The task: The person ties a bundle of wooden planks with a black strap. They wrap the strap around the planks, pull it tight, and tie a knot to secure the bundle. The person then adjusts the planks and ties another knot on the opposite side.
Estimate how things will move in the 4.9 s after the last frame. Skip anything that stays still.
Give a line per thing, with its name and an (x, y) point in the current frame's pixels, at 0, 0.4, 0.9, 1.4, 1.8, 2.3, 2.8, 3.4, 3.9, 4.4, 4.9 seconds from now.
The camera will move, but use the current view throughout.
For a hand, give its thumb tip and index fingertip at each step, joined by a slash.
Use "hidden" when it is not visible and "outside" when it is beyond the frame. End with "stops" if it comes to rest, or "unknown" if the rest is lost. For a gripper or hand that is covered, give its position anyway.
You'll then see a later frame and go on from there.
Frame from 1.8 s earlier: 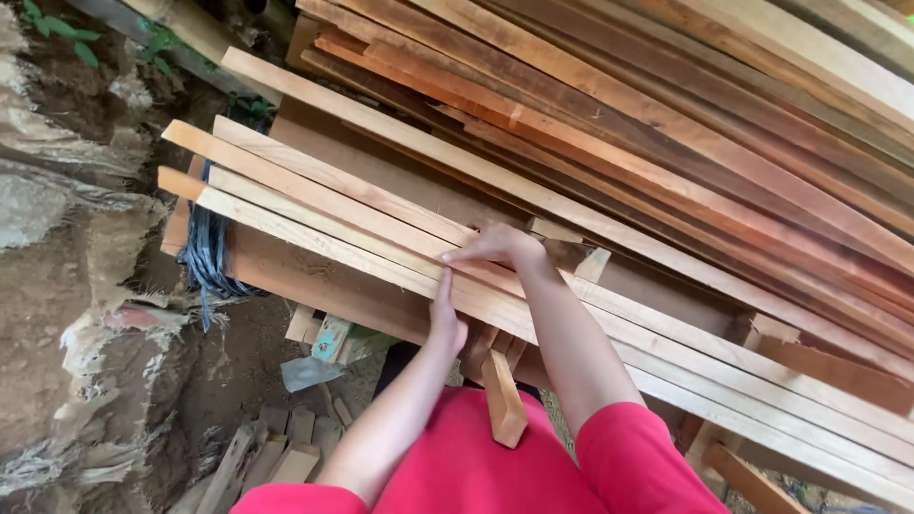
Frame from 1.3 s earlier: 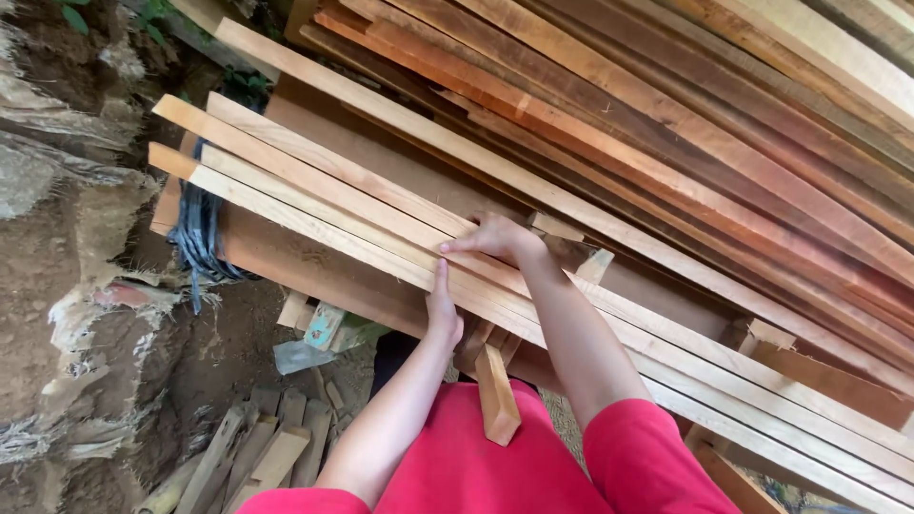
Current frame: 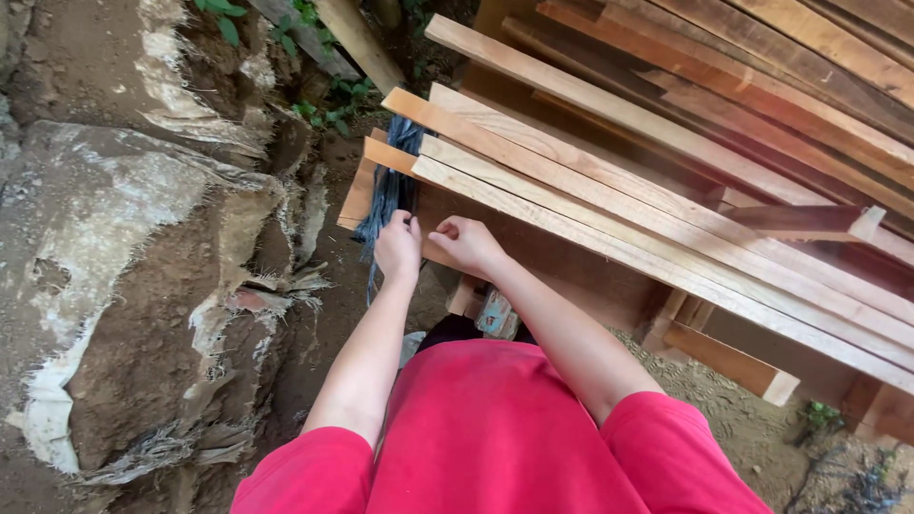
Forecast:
black plastic strap: (404, 226) (499, 272) (642, 264) (715, 288) (711, 271) (708, 272) (722, 272) (703, 270) (682, 277) (700, 316) (678, 310)
left hand: (414, 222)/(410, 222) (503, 302)/(498, 298) (538, 252)/(534, 253) (580, 262)/(593, 250) (580, 253)/(601, 244) (584, 257)/(600, 251) (596, 259)/(608, 256) (610, 256)/(615, 258) (617, 259)/(617, 262) (641, 322)/(638, 313) (645, 323)/(643, 333)
right hand: (432, 238)/(438, 234) (467, 222)/(465, 231) (652, 186)/(644, 182) (673, 179)/(675, 172) (658, 161)/(656, 188) (671, 198)/(656, 199) (678, 189)/(666, 198) (669, 194)/(664, 198) (678, 191)/(672, 194) (720, 223)/(710, 206) (718, 287)/(717, 265)

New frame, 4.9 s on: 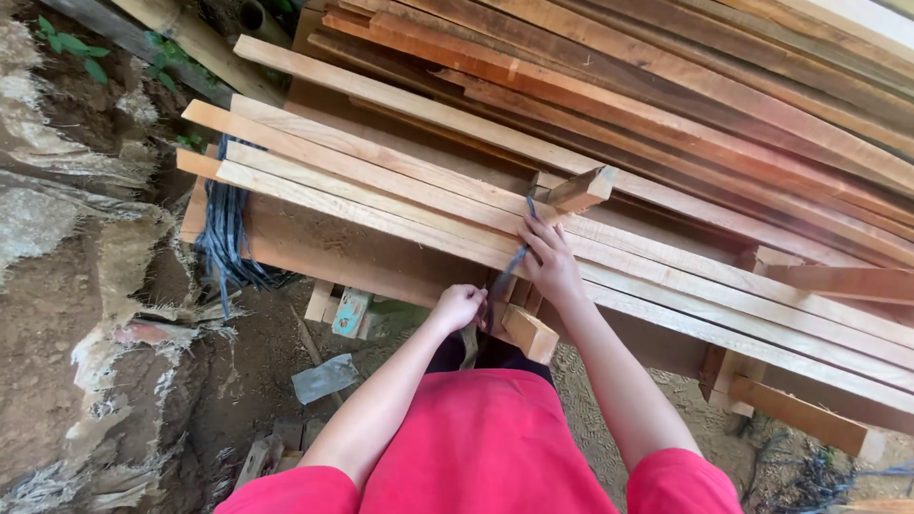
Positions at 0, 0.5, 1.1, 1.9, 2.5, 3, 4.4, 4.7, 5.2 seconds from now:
black plastic strap: (504, 278) (493, 273) (528, 280) (499, 253) (499, 250) (497, 239) (512, 261) stops
bundle of pale wooden planks: (536, 250) (536, 250) (536, 250) (541, 249) (547, 250) (551, 242) (556, 257) stops
left hand: (487, 297)/(490, 307) (482, 301)/(486, 312) (514, 287)/(501, 305) (500, 246)/(501, 268) (492, 247)/(492, 261) (496, 228)/(491, 248) (500, 305)/(495, 327) (500, 264)/(492, 282) (487, 266)/(484, 247)
right hand: (523, 250)/(518, 229) (522, 246)/(514, 228) (537, 257)/(536, 249) (485, 194)/(512, 205) (483, 205)/(497, 196) (478, 198)/(495, 193) (510, 189)/(528, 213) (516, 227)/(515, 229) (516, 268)/(512, 265)

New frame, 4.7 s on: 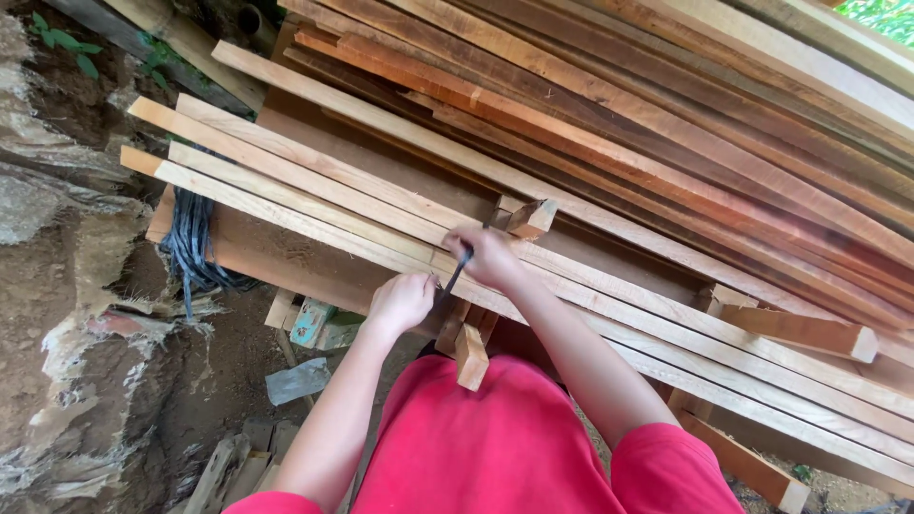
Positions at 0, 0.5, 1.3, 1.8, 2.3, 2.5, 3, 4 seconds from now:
black plastic strap: (454, 276) (452, 279) (451, 238) (414, 242) (428, 236) (428, 242) (438, 204) (455, 202)
left hand: (432, 277)/(428, 294) (421, 278)/(421, 259) (449, 292)/(454, 304) (443, 288)/(452, 288) (454, 268)/(466, 284) (451, 266)/(462, 282) (436, 296)/(438, 301) (438, 271)/(447, 273)
right hand: (450, 242)/(450, 243) (451, 281)/(447, 278) (473, 187)/(468, 223) (401, 245)/(409, 255) (465, 213)/(440, 189) (464, 258)/(464, 252) (466, 213)/(459, 211) (473, 216)/(472, 221)

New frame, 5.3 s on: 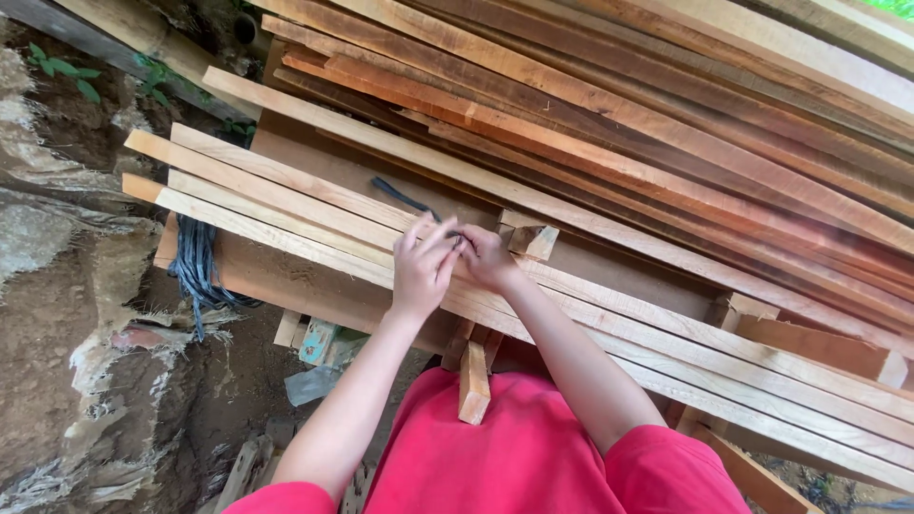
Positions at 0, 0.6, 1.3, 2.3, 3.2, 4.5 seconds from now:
black plastic strap: (446, 233) (454, 266) (447, 264) (447, 259) (443, 265) (449, 245)
left hand: (460, 245)/(462, 243) (456, 252)/(456, 256) (454, 243)/(457, 244) (449, 239)/(449, 240) (449, 235)/(447, 240) (446, 250)/(448, 258)
right hand: (460, 241)/(451, 238) (461, 226)/(463, 247) (465, 244)/(452, 239) (455, 245)/(449, 234) (451, 250)/(448, 236) (454, 211)/(455, 218)

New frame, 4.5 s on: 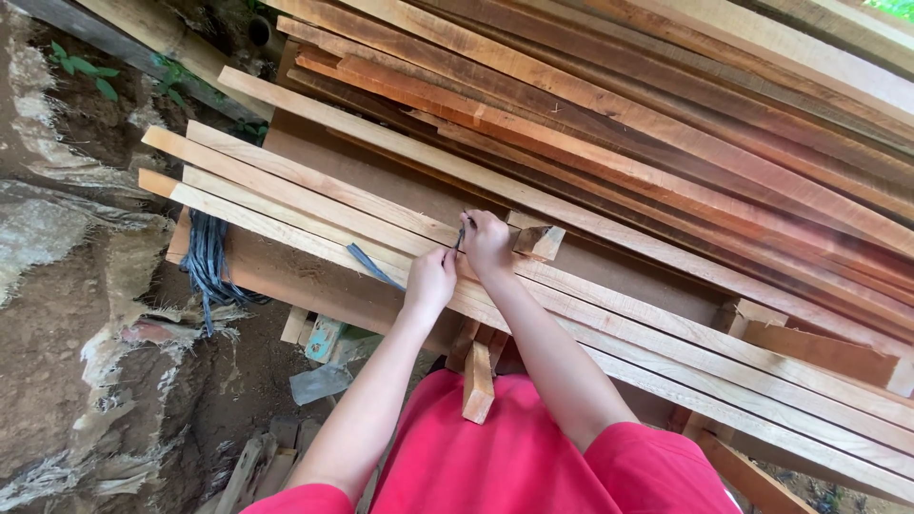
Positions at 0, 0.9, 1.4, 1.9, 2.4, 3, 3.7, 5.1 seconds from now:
left hand: (454, 253)/(455, 261) (468, 218)/(467, 231) (461, 243)/(457, 258) (460, 245)/(462, 252) (457, 244)/(464, 251) (463, 246)/(459, 262) (464, 245)/(464, 262) (433, 239)/(460, 240)
right hand: (462, 214)/(463, 221) (487, 207)/(476, 215) (484, 204)/(474, 210) (479, 209)/(512, 208) (467, 226)/(469, 231) (467, 224)/(472, 227) (468, 230)/(467, 232) (469, 217)/(471, 230)

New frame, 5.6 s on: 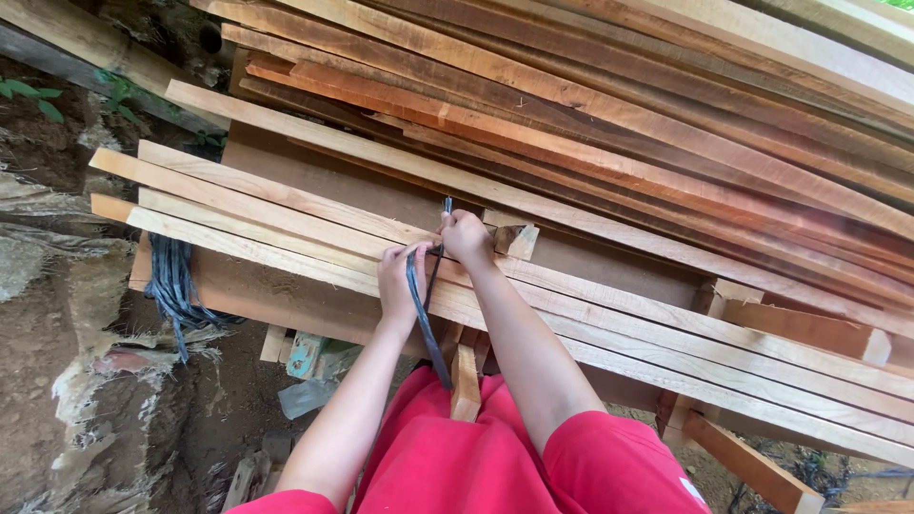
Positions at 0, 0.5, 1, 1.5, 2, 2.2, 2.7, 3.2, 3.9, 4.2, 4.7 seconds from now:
black plastic strap: (433, 260) (435, 255) (439, 249) (455, 224) (438, 251) (439, 245) (439, 216) (445, 229) stops
left hand: (425, 248)/(434, 246) (428, 240)/(435, 247) (441, 251)/(446, 267) (459, 228)/(451, 257) (436, 259)/(429, 229) (445, 243)/(446, 236) (444, 216)/(442, 232) (450, 234)/(442, 249) stops

